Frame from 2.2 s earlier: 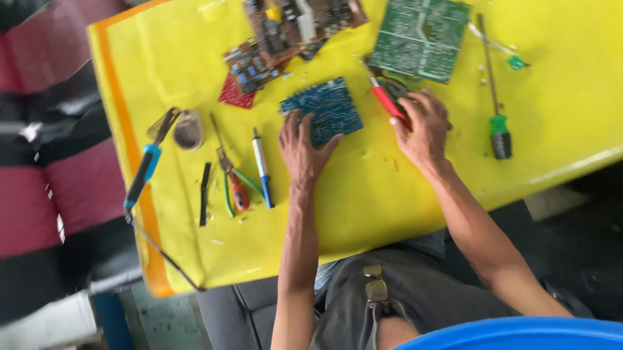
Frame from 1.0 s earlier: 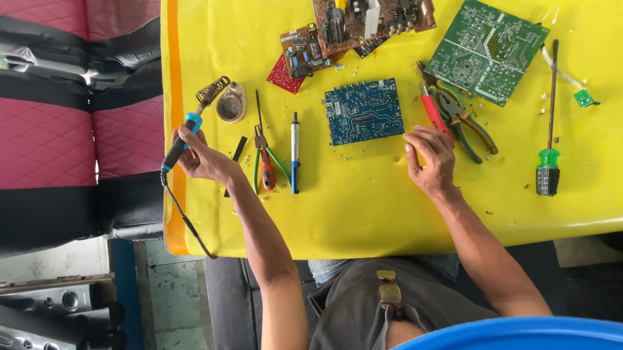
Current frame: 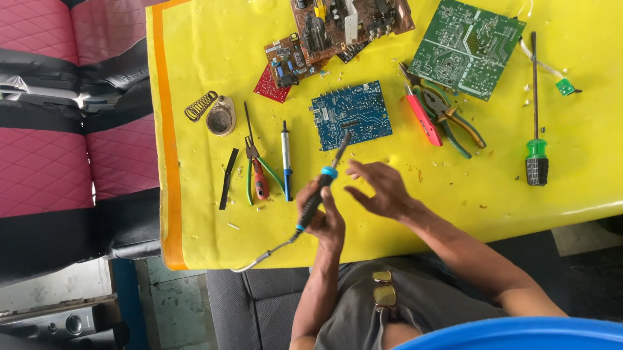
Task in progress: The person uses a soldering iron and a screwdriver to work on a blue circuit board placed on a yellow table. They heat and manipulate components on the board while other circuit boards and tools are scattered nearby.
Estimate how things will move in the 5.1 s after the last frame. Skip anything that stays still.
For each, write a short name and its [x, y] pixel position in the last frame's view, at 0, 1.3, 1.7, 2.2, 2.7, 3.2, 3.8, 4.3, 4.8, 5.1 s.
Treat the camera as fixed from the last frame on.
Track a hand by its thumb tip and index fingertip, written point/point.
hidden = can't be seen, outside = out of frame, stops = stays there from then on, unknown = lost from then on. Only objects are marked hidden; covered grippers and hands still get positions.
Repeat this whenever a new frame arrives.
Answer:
blue and black soldering iron: [317, 194] [309, 159] [313, 161] [312, 161] [315, 166] [314, 160] [313, 163] [313, 162] [320, 159] [315, 166]
red utility knife: [422, 117] [422, 117] [422, 117] [422, 117] [422, 117] [422, 117] [417, 112] [410, 109] [414, 115] [414, 115]
left hand: [326, 189]/[316, 185] [321, 139]/[309, 136] [321, 138]/[311, 137] [317, 140]/[310, 139] [322, 141]/[316, 140] [320, 139]/[314, 138] [321, 140]/[315, 138] [321, 139]/[315, 138] [327, 142]/[320, 141] [318, 145]/[313, 143]
right hand: [348, 187]/[349, 163] [375, 136]/[376, 118] [367, 139]/[368, 125] [369, 139]/[369, 126] [372, 137]/[371, 120] [397, 133]/[396, 119] [421, 131]/[423, 117] [413, 124]/[410, 118] [429, 122]/[432, 105] [358, 141]/[365, 118]

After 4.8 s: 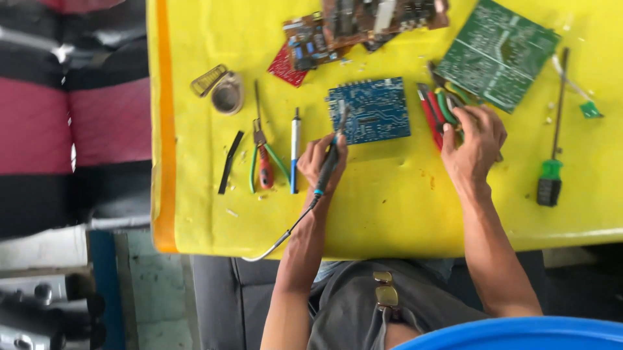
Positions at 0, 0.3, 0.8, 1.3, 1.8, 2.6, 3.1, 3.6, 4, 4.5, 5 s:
blue and black soldering iron: [331, 157] [324, 163] [326, 161] [325, 163] [327, 162] [328, 163] [328, 159] [329, 160] [322, 160] [319, 162] [317, 162]
green and black handled screwdriver: [555, 146] [555, 146] [555, 146] [555, 146] [555, 146] [555, 146] [555, 146] [555, 146] [555, 146] [564, 151] outside
left hand: [341, 139]/[335, 138] [332, 143]/[327, 140] [336, 142]/[330, 137] [335, 142]/[329, 137] [335, 141]/[329, 137] [336, 141]/[329, 138] [334, 139]/[329, 138] [336, 138]/[330, 136] [328, 138]/[322, 138] [327, 141]/[320, 142] [327, 141]/[319, 142]
right hand: [447, 127]/[454, 111] [373, 141]/[382, 117] [369, 141]/[384, 115] [370, 141]/[385, 115] [370, 141]/[385, 116] [372, 139]/[385, 117] [378, 137]/[390, 113] [381, 138]/[391, 117] [482, 148]/[502, 131] [554, 179]/[585, 177] outside

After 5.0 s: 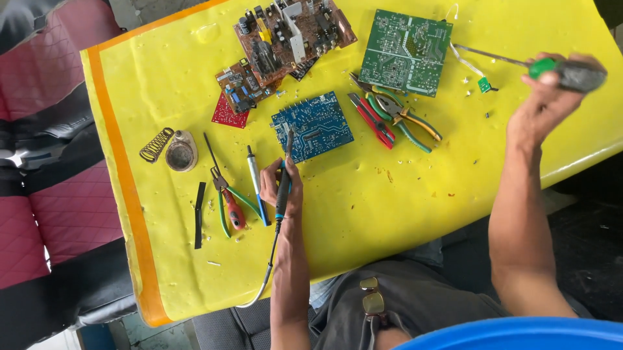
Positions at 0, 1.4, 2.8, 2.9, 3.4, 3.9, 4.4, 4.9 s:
green and black handled screwdriver: [527, 65] [435, 157] [392, 173] [394, 175] [388, 170] [411, 153] [413, 154] [420, 137]
right hand: [529, 70]/[578, 58] [433, 146]/[420, 148] [361, 151]/[359, 147] [366, 149]/[360, 143] [362, 147]/[359, 137] [377, 126]/[362, 121] [366, 126]/[362, 121] [377, 124]/[367, 125]

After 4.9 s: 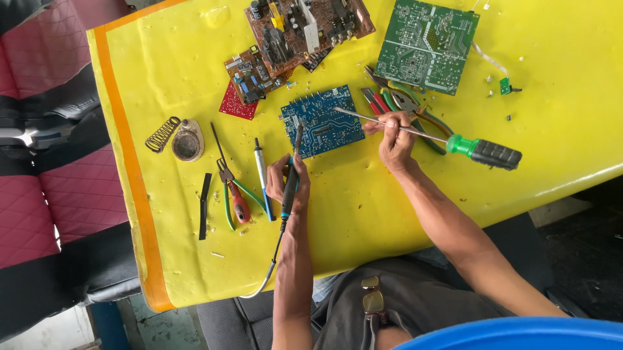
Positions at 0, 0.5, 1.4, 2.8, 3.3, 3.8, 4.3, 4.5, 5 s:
green and black handled screwdriver: [436, 139] [421, 152] [376, 180] [405, 157] [404, 159] [400, 154] [400, 163] stops
right hand: [391, 123]/[380, 123] [380, 125]/[370, 128] [351, 154]/[346, 153] [357, 131]/[351, 122] [363, 128]/[359, 119] [357, 122]/[353, 113] [359, 130]/[353, 126] stops

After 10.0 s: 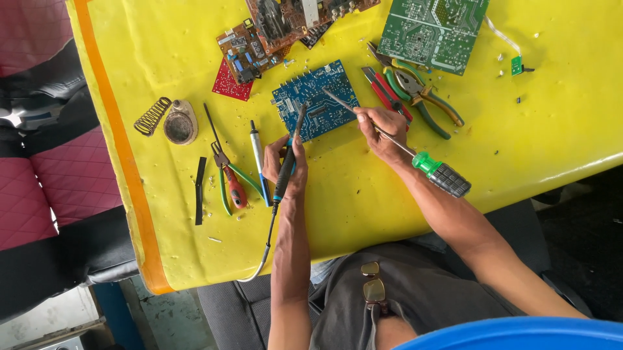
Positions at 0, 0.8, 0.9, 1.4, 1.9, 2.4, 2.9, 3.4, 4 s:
green and black handled screwdriver: [406, 150] [400, 145] [401, 142] [391, 145] stops

